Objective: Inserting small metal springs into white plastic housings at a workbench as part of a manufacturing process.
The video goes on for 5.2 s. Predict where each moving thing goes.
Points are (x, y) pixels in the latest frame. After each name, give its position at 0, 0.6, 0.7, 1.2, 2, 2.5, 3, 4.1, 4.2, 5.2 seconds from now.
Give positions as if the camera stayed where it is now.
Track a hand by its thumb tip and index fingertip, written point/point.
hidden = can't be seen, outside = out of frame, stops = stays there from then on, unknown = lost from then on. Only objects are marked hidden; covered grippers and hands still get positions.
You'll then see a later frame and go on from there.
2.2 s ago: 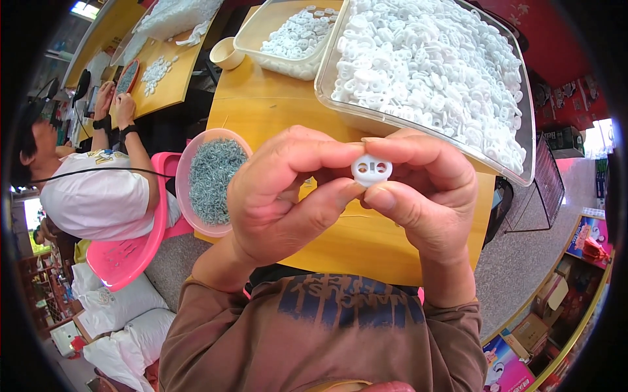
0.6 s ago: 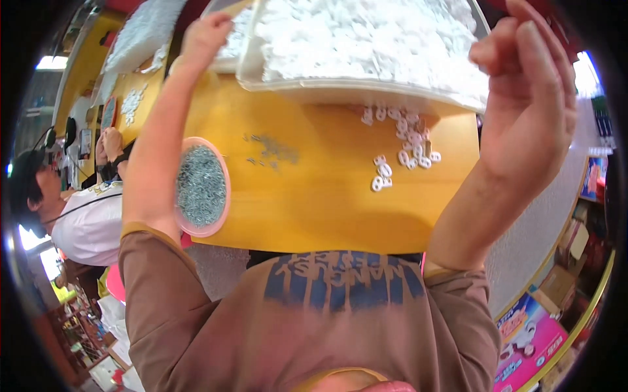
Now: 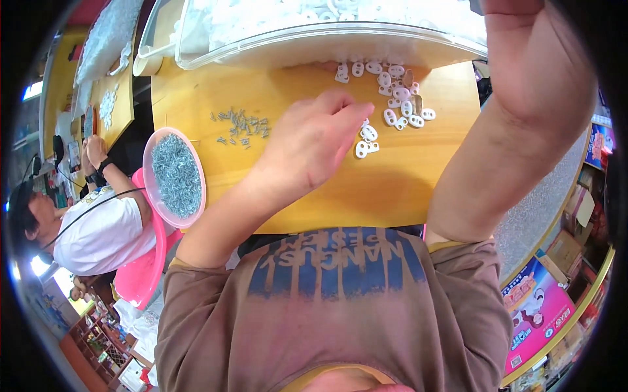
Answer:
white plastic plunger insert: hidden hidden hidden hidden (244, 167) (226, 162) (220, 177) (226, 183) (226, 184) (237, 184)
small metal spring: hidden hidden hidden hidden hidden (253, 123) (225, 176) (231, 180) (231, 180) (231, 186)
left hand: (354, 129)/(364, 113) (355, 123)/(359, 115) (350, 126)/(353, 118) (270, 180)/(276, 169) (241, 172)/(243, 157) (221, 168)/(223, 154) (207, 177)/(215, 156) (220, 186)/(213, 174) (220, 187)/(214, 175) (230, 189)/(227, 175)

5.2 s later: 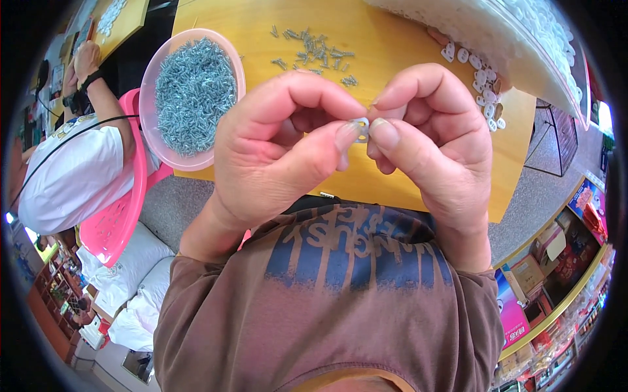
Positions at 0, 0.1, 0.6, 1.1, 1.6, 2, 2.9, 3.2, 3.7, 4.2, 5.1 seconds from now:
white plastic plunger insert: (360, 129) (360, 128) (358, 117) (371, 113) (367, 125) (374, 123) (361, 117) (351, 106) (364, 102) (360, 107) (421, 124)
small metal spring: (368, 130) (368, 129) (368, 119) (386, 113) (384, 128) (385, 128) (370, 120) (364, 110) (375, 103) (373, 109) (435, 136)
white oval plastic housing: hidden hidden hidden hidden hidden hidden hidden hidden (488, 109) (480, 102) (461, 140)
left hand: (344, 132)/(348, 112) (345, 130)/(346, 108) (345, 118)/(350, 94) (342, 120)/(355, 104) (358, 159)/(373, 147) (358, 136)/(355, 102) (353, 124)/(349, 109) (345, 107)/(344, 95) (357, 104)/(356, 96) (353, 108)/(352, 100) (411, 120)/(411, 98)
right hand: (388, 125)/(391, 103) (391, 122)/(388, 99) (385, 127)/(384, 112) (400, 108)/(384, 99) (400, 139)/(386, 112) (398, 142)/(398, 116) (386, 126)/(389, 121) (464, 121)/(466, 112) (499, 118)/(503, 109) (488, 113)/(492, 107) (475, 151)/(464, 124)

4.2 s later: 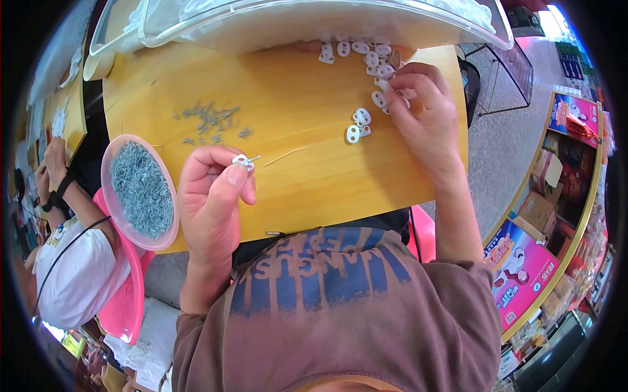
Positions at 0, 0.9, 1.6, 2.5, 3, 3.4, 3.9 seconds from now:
white plastic plunger insert: (243, 163) (278, 163) (284, 166) (289, 174) stops
small metal spring: (255, 159) (296, 167) (297, 170) (298, 172) hidden hidden hidden
white oval plastic housing: (384, 84) (330, 154) (314, 178) (307, 178) (309, 174) (308, 174) (310, 168)
left hand: (236, 168)/(235, 161) (264, 166)/(262, 144) (271, 166)/(273, 142) (280, 177)/(280, 157) (282, 176)/(279, 154) (281, 177)/(278, 155) (285, 194)/(277, 148)
right hand: (397, 91)/(398, 83) (345, 159)/(329, 135) (331, 174)/(318, 156) (321, 178)/(310, 155) (323, 171)/(321, 153) (322, 171)/(320, 154) (327, 162)/(320, 145)

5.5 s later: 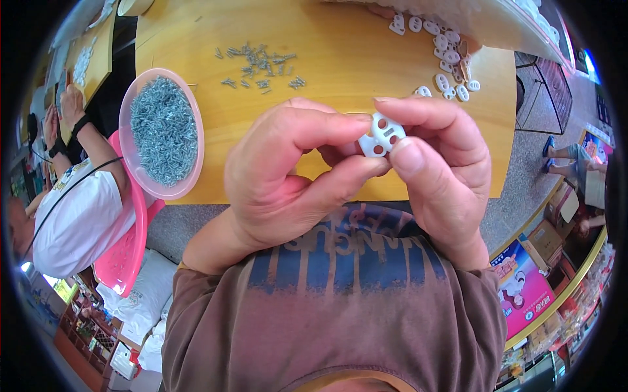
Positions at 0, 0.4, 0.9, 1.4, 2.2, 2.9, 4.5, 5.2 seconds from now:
white plastic plunger insert: (372, 146) (376, 154) (365, 161) (368, 163) (371, 166) (373, 176) (375, 193) (378, 190)
white oval plastic housing: (388, 131) (389, 135) (379, 145) (381, 146) (379, 150) (382, 158) (380, 177) (381, 173)
left hand: (364, 170)/(358, 126) (366, 171)/(363, 132) (358, 175)/(356, 140) (365, 179)/(355, 129) (368, 186)/(369, 128) (364, 189)/(365, 135) (363, 208)/(363, 159) (366, 205)/(361, 159)
right hand: (414, 150)/(388, 107) (405, 148)/(383, 109) (392, 166)/(372, 120) (404, 152)/(388, 123) (398, 170)/(389, 136) (393, 190)/(389, 144) (384, 205)/(382, 161) (387, 199)/(382, 157)

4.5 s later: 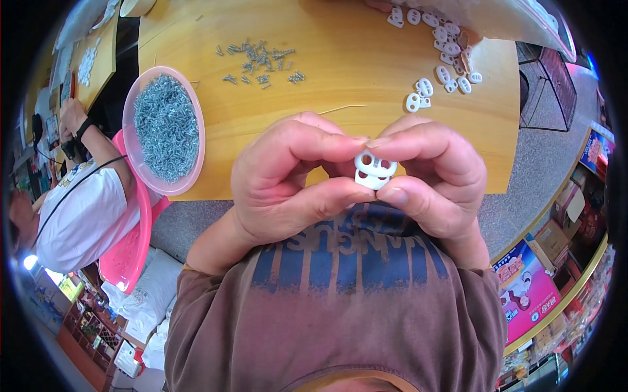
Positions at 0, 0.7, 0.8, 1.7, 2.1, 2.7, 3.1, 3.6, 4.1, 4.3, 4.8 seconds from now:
white plastic plunger insert: (371, 180) (374, 178) (374, 178) (372, 184) (374, 171) (394, 140) (370, 136) (356, 150) (357, 100) (359, 43) (345, 28)
white oval plastic housing: (376, 164) (377, 160) (377, 160) (373, 174) (376, 157) (387, 123) (369, 121) (359, 134) (362, 78) (360, 19) (344, 16)
left hand: (360, 198)/(357, 146) (362, 194)/(355, 146) (362, 195)/(355, 146) (361, 198)/(347, 158) (365, 186)/(355, 139) (363, 161)/(359, 107) (359, 154)/(353, 106) (349, 165)/(344, 111) (348, 123)/(337, 50) (346, 68)/outside (334, 47)/(326, 1)
right hand: (381, 193)/(376, 147) (383, 187)/(377, 143) (384, 188)/(377, 144) (381, 192)/(378, 159) (384, 180)/(379, 136) (429, 121)/(380, 90) (405, 134)/(377, 93) (376, 167)/(365, 112) (398, 119)/(379, 49) (395, 77)/outside (358, 43)/outside

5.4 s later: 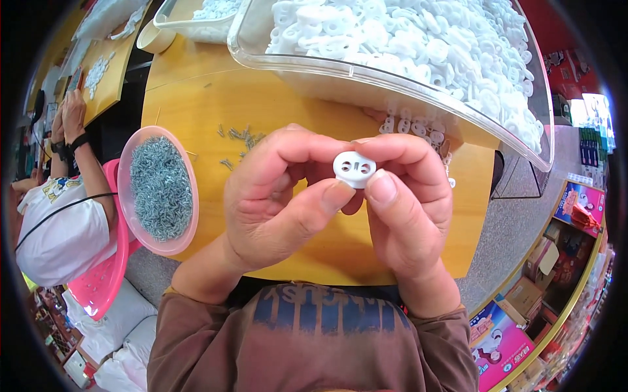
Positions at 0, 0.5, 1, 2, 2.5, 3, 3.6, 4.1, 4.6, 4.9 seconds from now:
left hand: (341, 194)/(345, 150) (344, 184)/(349, 147) (351, 187)/(351, 147) (348, 184)/(345, 137) (339, 186)/(346, 135) (338, 184)/(343, 143) (345, 191)/(345, 136) (348, 188)/(347, 138) (349, 194)/(347, 139) (352, 198)/(345, 137)
right hand: (384, 182)/(371, 144) (393, 162)/(368, 140) (393, 162)/(373, 142) (393, 164)/(373, 142) (380, 187)/(369, 141) (374, 183)/(370, 146) (394, 172)/(371, 136) (398, 167)/(373, 140) stops

